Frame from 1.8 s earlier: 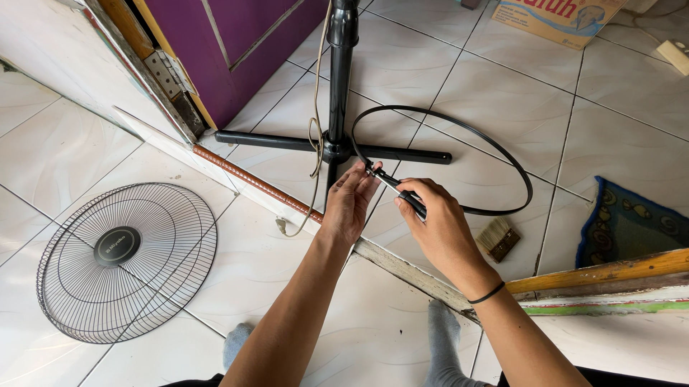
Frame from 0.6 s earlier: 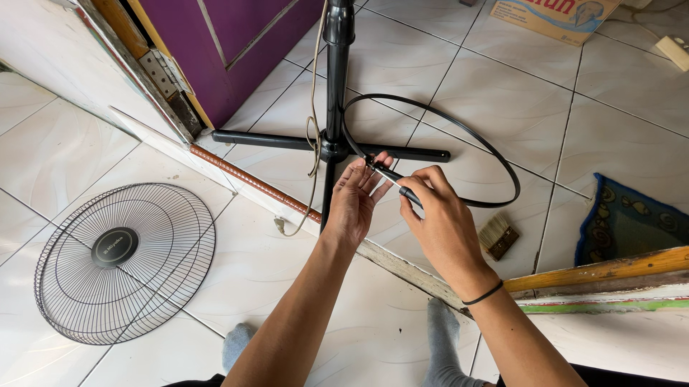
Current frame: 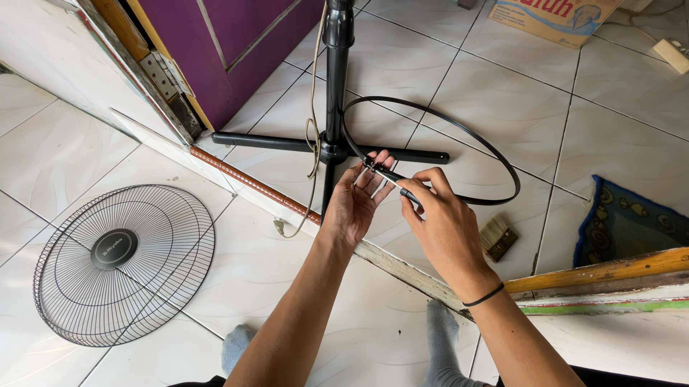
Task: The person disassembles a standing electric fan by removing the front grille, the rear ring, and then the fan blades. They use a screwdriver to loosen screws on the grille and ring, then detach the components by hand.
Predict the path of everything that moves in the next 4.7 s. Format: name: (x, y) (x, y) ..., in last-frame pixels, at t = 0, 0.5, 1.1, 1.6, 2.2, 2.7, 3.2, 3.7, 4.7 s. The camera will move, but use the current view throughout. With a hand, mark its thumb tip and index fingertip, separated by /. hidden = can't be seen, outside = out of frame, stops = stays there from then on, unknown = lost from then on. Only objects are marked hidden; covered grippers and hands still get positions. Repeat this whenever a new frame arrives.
left hand: (356, 164)/(373, 155) (358, 165)/(369, 160) (359, 165)/(365, 161) (359, 165)/(365, 160) (357, 166)/(365, 160) (355, 164)/(358, 162) (358, 153)/(360, 160) (364, 158)/(365, 163) (373, 161)/(369, 175)
right hand: (401, 201)/(401, 184) (397, 204)/(403, 182) (401, 201)/(407, 189) (394, 199)/(410, 187) (399, 199)/(410, 200) (400, 205)/(409, 195) (398, 200)/(411, 195) (398, 199)/(410, 193) (399, 201)/(386, 164)

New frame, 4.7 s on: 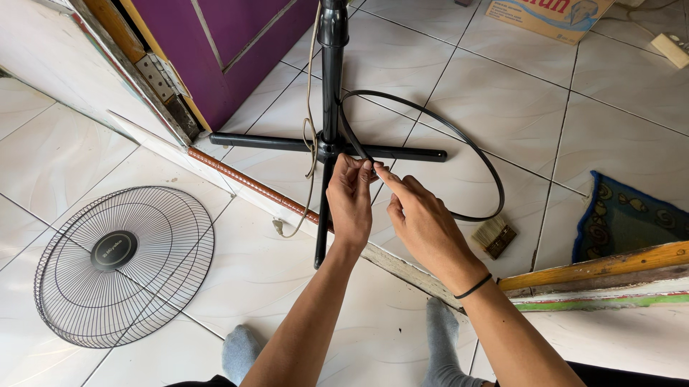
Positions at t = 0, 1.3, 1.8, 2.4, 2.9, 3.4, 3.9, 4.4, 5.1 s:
black plastic grille ring: (422, 155) (422, 155) (424, 158) (424, 157) (424, 158) (422, 161) (421, 157) (416, 130) (420, 97)
black-handled screwdriver: hidden (400, 194) (398, 195) (399, 195) (413, 178) (395, 182) (402, 183) (411, 194) (414, 207)
left hand: (369, 161)/(366, 175) (364, 158)/(365, 162) (362, 161)/(361, 166) (364, 165)/(364, 166) (365, 166)/(365, 168) (370, 171)/(369, 173) (378, 175)/(364, 159) (381, 182)/(391, 174) (382, 202)/(404, 187)
right hand: (396, 201)/(382, 163) (391, 195)/(399, 182) (392, 200)/(394, 190) (394, 198)/(393, 193) (387, 201)/(408, 177) (384, 189)/(393, 183) (390, 190)/(395, 175) (393, 200)/(403, 193) (394, 210)/(402, 213)

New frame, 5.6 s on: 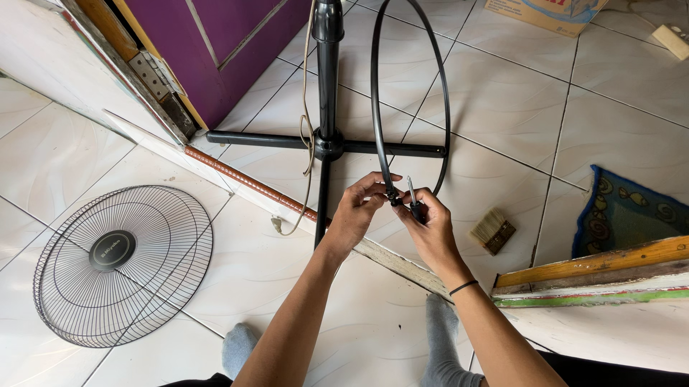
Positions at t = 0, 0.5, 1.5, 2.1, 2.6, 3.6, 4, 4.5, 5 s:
black plastic grille ring: (411, 95) (395, 116) (402, 122) (403, 126) (407, 134) (420, 149) (452, 122) (446, 123) (375, 158)
black-handled screwdriver: (415, 204) (419, 209) (417, 214) (417, 213) (437, 211) (324, 313) stops
left hand: (383, 199)/(401, 183) (390, 186)/(381, 177) (384, 187)/(376, 166) (386, 202)/(361, 154) (384, 191)/(358, 158) (381, 197)/(358, 174) (376, 202)/(364, 165) (322, 194)/(312, 168) (269, 192)/(260, 178)
right hand: (395, 207)/(401, 210) (399, 212)/(404, 214) (398, 218)/(400, 217) (399, 216)/(402, 212) (432, 212)/(432, 195) (484, 212)/(473, 211) (478, 218)/(474, 218) (488, 216)/(484, 213) (464, 214)/(447, 221)

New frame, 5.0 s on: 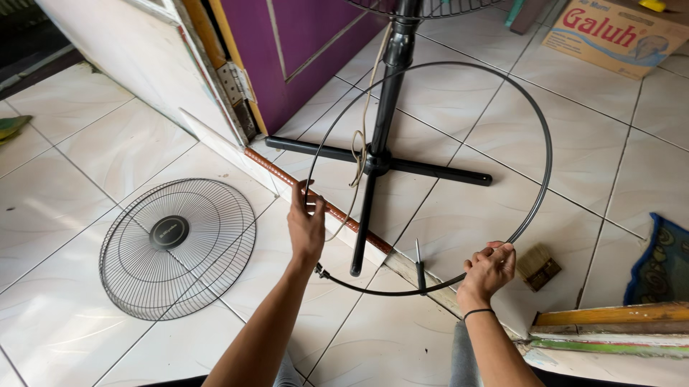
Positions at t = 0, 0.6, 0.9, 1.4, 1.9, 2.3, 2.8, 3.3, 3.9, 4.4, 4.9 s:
black plastic grille ring: (427, 177) (300, 207) (262, 203) (172, 208) (175, 238) (169, 245) stops
left hand: (319, 199)/(311, 185) (212, 228)/(222, 225) (182, 242)/(190, 237) (138, 283)/(144, 274) (142, 294)/(138, 293) (148, 275)/(134, 279) (170, 217)/(158, 207) (220, 164)/(215, 145) (272, 101)/(270, 81) (308, 9)/outside (304, 22)/(309, 4)
right hand: (509, 243)/(491, 248) (394, 227)/(403, 207) (362, 229)/(374, 202) (274, 253)/(284, 218) (253, 258)/(272, 238) (247, 250)/(263, 230) (270, 207)/(273, 197) (315, 174)/(313, 169) (382, 125)/(380, 113) (484, 19)/(484, 18) (481, 20)/(474, 20)

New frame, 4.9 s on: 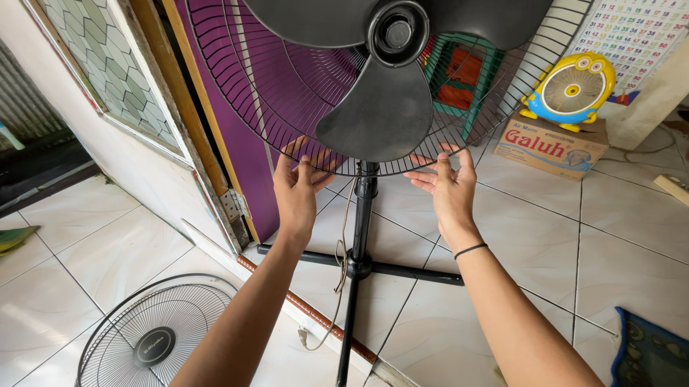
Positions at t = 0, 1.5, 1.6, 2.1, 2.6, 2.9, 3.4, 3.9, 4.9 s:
round black blade locking cap: (398, 33) (398, 33) (398, 33) (398, 33) (401, 51) stops
left hand: (305, 155)/(309, 140) (182, 28)/(237, 38) (184, 31)/(234, 34) (371, 114)/(353, 2) (382, 90)/(394, 10) (386, 89)/(391, 14) (386, 87)/(388, 16) (387, 86)/(384, 17) (388, 85)/(382, 14)
right hand: (444, 151)/(439, 148) (596, 30)/(559, 34) (597, 32)/(559, 38) (453, 61)/(478, 46) (386, 73)/(406, 37) (387, 68)/(406, 40) (385, 67)/(404, 49) (389, 79)/(410, 42) (397, 75)/(409, 31)

